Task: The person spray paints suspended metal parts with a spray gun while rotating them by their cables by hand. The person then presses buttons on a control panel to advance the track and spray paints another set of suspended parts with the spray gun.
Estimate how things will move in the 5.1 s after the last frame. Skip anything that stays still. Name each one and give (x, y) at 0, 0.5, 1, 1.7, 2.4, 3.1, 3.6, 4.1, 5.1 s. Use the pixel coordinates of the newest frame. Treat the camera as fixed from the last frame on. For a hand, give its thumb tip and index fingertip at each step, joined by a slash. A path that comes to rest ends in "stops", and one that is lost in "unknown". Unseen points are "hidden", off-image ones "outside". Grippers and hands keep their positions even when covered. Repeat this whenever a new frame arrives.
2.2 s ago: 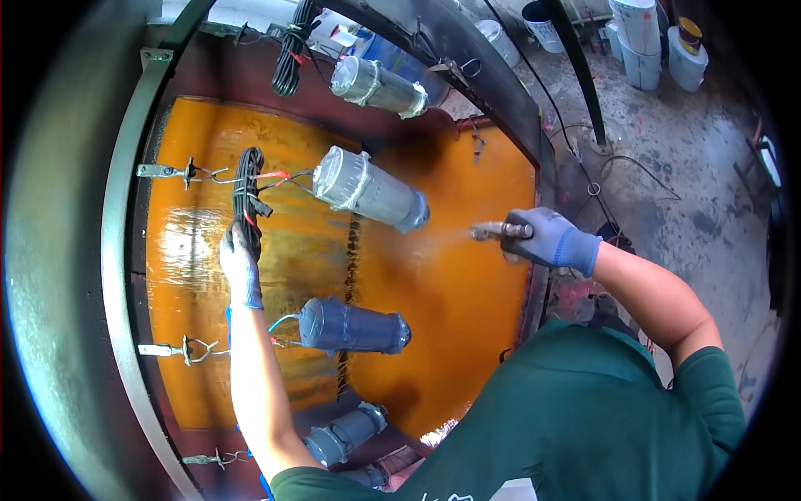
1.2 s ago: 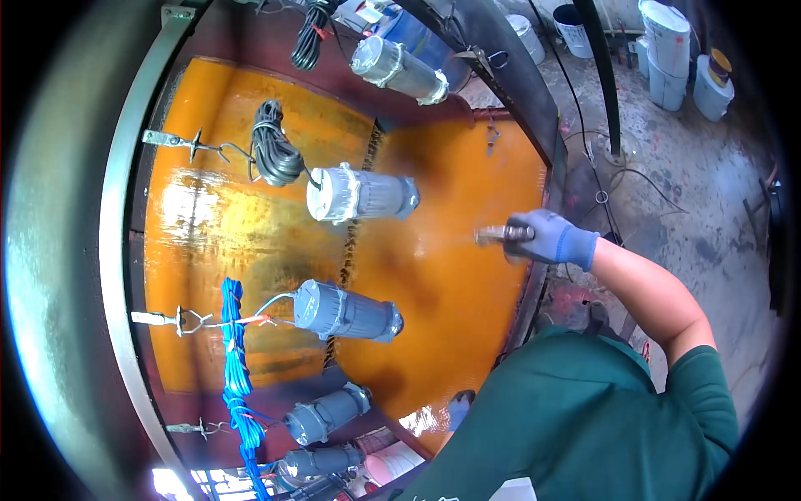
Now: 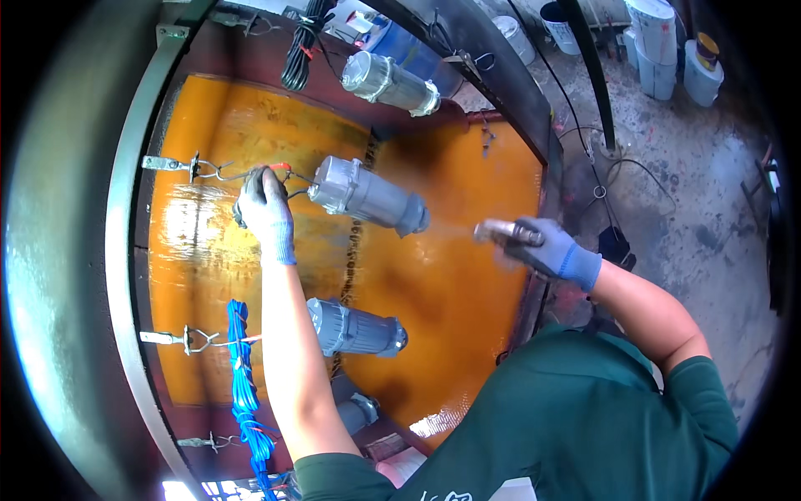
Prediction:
metal spray gun: (507, 233) (504, 212) (495, 241) (495, 229) (512, 220) (513, 216) (501, 252) (517, 224) (500, 238)
grey metal pump with coiled black cable: (368, 197) (365, 191) (370, 185) (370, 186) (371, 194) (366, 207) (362, 214) (372, 202) (369, 215)
left hand: (267, 173)/(266, 169) (273, 204)/(265, 193) (264, 221)/(254, 211) (252, 220)/(249, 213) (240, 221)/(240, 216) (246, 226)/(240, 207) (251, 223)/(236, 205) (262, 171)/(248, 155) (271, 153)/(269, 142)
right hand: (507, 253)/(512, 244) (500, 229)/(502, 223) (498, 251)/(502, 241) (495, 245)/(500, 236) (508, 239)/(512, 236) (510, 233)/(515, 229) (507, 266)/(510, 261) (511, 244)/(514, 239) (503, 250)/(506, 244)

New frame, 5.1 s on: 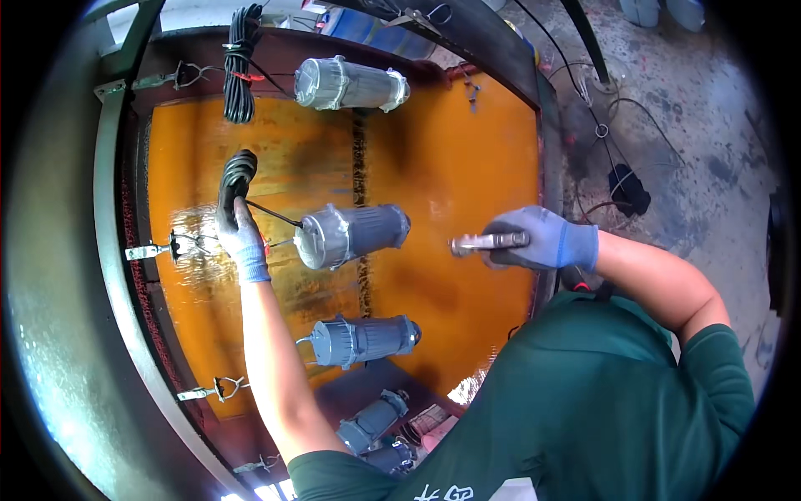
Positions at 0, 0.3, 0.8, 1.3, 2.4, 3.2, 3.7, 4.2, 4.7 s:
metal spray gun: (489, 243) (481, 243) (486, 233) (493, 246) (467, 192) (454, 192) (467, 223) (486, 204) (486, 227)
grey metal pump with coiled black cable: (352, 233) (353, 228) (350, 221) (349, 228) (351, 221) stops
left hand: (236, 202)/(231, 190) (238, 226)/(231, 217) (241, 238)/(232, 236) (240, 244)/(235, 239) (224, 281)/(218, 269) (252, 292)/(236, 280) (252, 295)/(238, 286) (250, 294)/(240, 289) (248, 298)/(240, 294)
right hand: (495, 257)/(497, 248) (488, 258)/(490, 243) (489, 251)/(489, 237) (498, 260)/(503, 248) (473, 216)/(479, 202) (459, 212)/(467, 199) (475, 236)/(480, 224) (489, 221)/(498, 212) (493, 234)/(497, 221)

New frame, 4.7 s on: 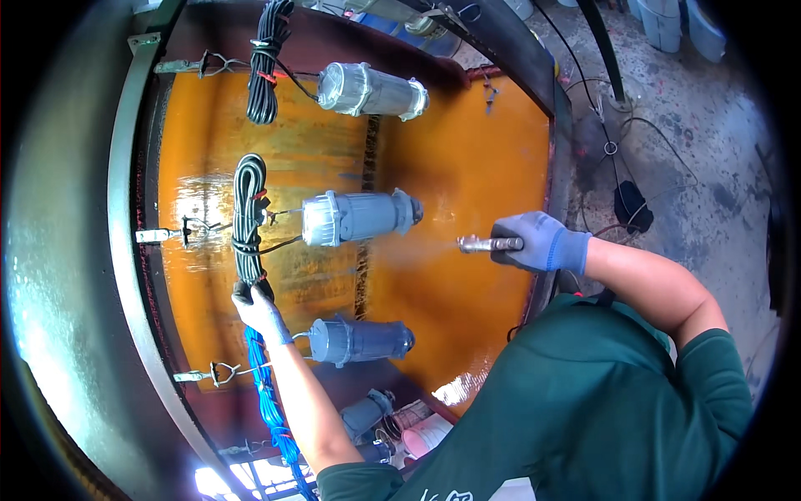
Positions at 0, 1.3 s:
left hand: (251, 287)/(243, 282) (235, 236)/(249, 248)

